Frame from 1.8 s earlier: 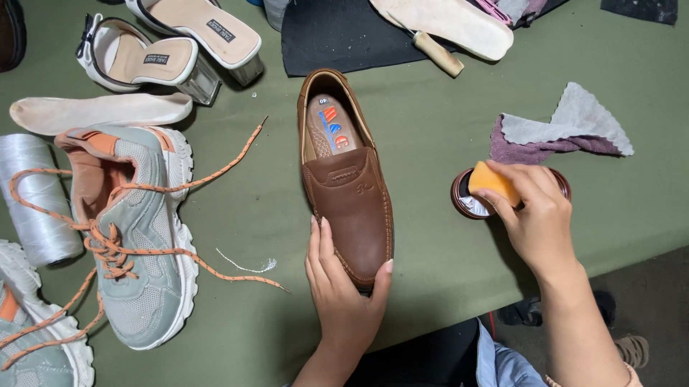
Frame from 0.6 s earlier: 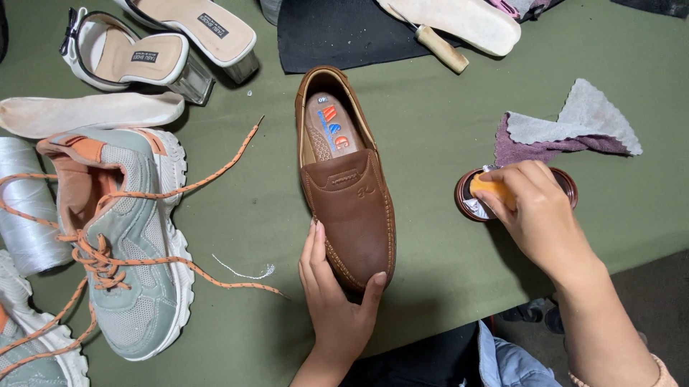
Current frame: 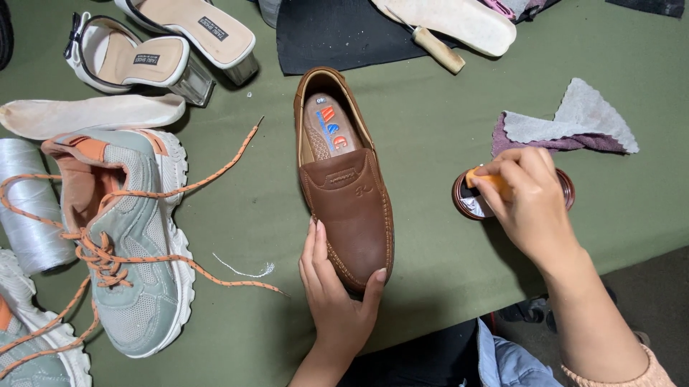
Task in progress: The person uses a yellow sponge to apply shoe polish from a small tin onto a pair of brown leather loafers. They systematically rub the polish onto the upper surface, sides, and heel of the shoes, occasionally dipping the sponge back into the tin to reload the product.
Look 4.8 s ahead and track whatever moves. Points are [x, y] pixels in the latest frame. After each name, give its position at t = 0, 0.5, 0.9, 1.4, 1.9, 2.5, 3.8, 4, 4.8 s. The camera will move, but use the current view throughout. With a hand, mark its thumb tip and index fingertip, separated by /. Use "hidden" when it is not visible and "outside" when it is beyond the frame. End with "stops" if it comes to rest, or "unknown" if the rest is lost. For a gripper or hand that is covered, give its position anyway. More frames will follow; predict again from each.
yellow sponge: [488, 182] [501, 177] [482, 189] [490, 183] [532, 186] [409, 169] [380, 154] [390, 187] [380, 157]
left hand: [380, 268]/[322, 227] [379, 268]/[322, 227] [378, 267]/[323, 228] [379, 266]/[324, 227] [375, 265]/[323, 225] [403, 271]/[320, 225] stops
right hand: [476, 179]/[483, 173] [484, 170]/[493, 167] [471, 189]/[477, 180] [480, 179]/[485, 177] [548, 187]/[529, 180] [412, 172]/[412, 157] [380, 155]/[374, 142] [393, 192]/[387, 180] [378, 157]/[373, 145]

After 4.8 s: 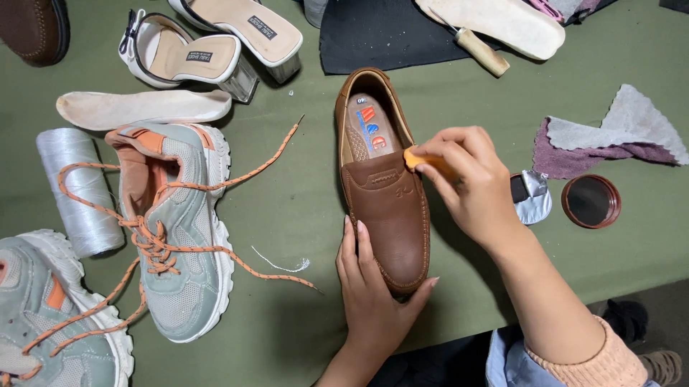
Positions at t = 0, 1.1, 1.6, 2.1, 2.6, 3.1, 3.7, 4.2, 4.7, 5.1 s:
brown leather loafer: [383, 181] [383, 181] [382, 181] [383, 182] [383, 180] [384, 182] [411, 164] [383, 167] [384, 163] [390, 165]
yellow sponge: [423, 161] [419, 179] [419, 170] [418, 155] [420, 157] [476, 248] [460, 244] [469, 197] [431, 205] [591, 205]
left hand: [437, 275]/[363, 227] [438, 278]/[362, 226] [438, 277]/[363, 227] [436, 278]/[363, 227] [437, 278]/[363, 227] [405, 265]/[345, 222] [393, 196]/[373, 174] [342, 188]/[357, 180] [356, 183]/[360, 174] [394, 219]/[351, 191]
right hand: [421, 160]/[417, 149] [420, 184]/[417, 171] [418, 175]/[416, 163] [414, 156]/[413, 147] [417, 153]/[414, 146] [483, 254]/[481, 236] [466, 243]/[461, 228] [460, 201]/[467, 186] [415, 210]/[419, 194] [577, 198]/[583, 192]

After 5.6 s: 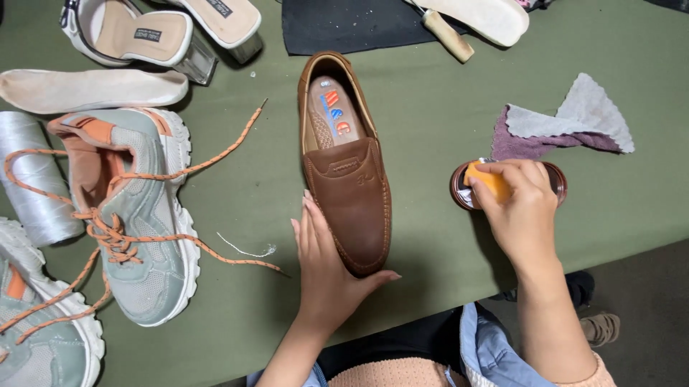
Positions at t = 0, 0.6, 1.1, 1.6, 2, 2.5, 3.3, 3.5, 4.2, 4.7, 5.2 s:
yellow sponge: [487, 181] [473, 181] [385, 186] [377, 185] [378, 191] [389, 177] [394, 180] [389, 186] [371, 175] [376, 214] [367, 199]
left hand: [401, 277]/[309, 202] [399, 265]/[315, 203] [397, 265]/[315, 204] [398, 264]/[315, 204] [398, 265]/[315, 204] [397, 265]/[316, 204] [398, 265]/[316, 204] [398, 264]/[315, 205] [398, 264]/[315, 205] [400, 270]/[311, 207] [399, 270]/[311, 204]
right hand: [475, 180]/[481, 170] [459, 177]/[467, 167] [374, 183]/[378, 177] [363, 178]/[367, 175] [364, 184]/[368, 181] [373, 172]/[379, 167] [376, 178]/[385, 168] [373, 184]/[378, 176] [355, 175]/[365, 158] [362, 220]/[361, 207] [351, 199]/[355, 188]

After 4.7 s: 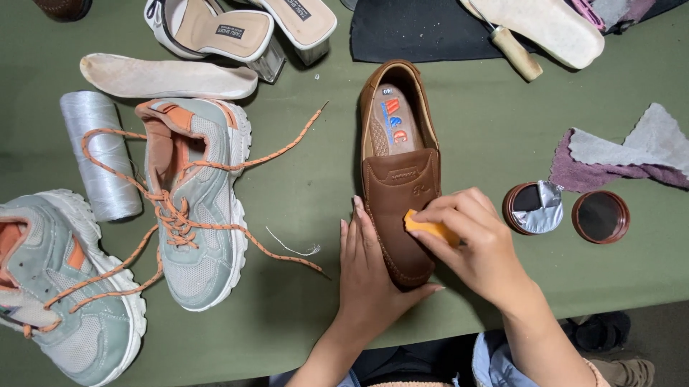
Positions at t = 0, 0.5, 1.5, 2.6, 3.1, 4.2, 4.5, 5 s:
brown leather loafer: [401, 174] [399, 175] [409, 169] [402, 171] [401, 172] [410, 171] [411, 169] [418, 167]
yellow sponge: [431, 227] [424, 211] [554, 212] [413, 232] [395, 228] [448, 204] [437, 211] [438, 205]
left hand: [445, 288]/[363, 213] [443, 287]/[361, 210] [450, 277]/[379, 208] [435, 283]/[363, 224] [430, 277]/[362, 225] [415, 272]/[357, 211] [413, 273]/[351, 207] [414, 271]/[358, 214]
right hand: [415, 232]/[416, 218] [406, 209]/[412, 198] [536, 204]/[546, 196] [396, 234]/[400, 222] [389, 237]/[392, 228] [443, 210]/[448, 179] [413, 226]/[428, 186] [420, 219]/[429, 179]

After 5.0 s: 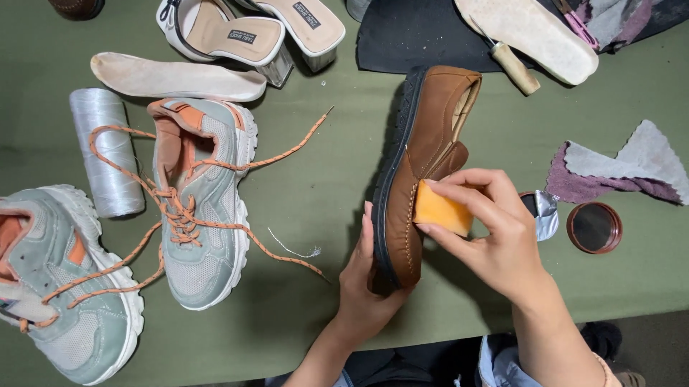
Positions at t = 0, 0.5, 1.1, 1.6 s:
yellow sponge: [441, 209] [427, 219] [440, 206] [468, 181]
left hand: [415, 274]/[363, 216] [418, 274]/[371, 222] [419, 276]/[366, 218] [420, 277]/[382, 224]
right hand: [424, 222]/[433, 183] [428, 221]/[428, 207] [428, 202]/[426, 191] [449, 172]/[456, 165]

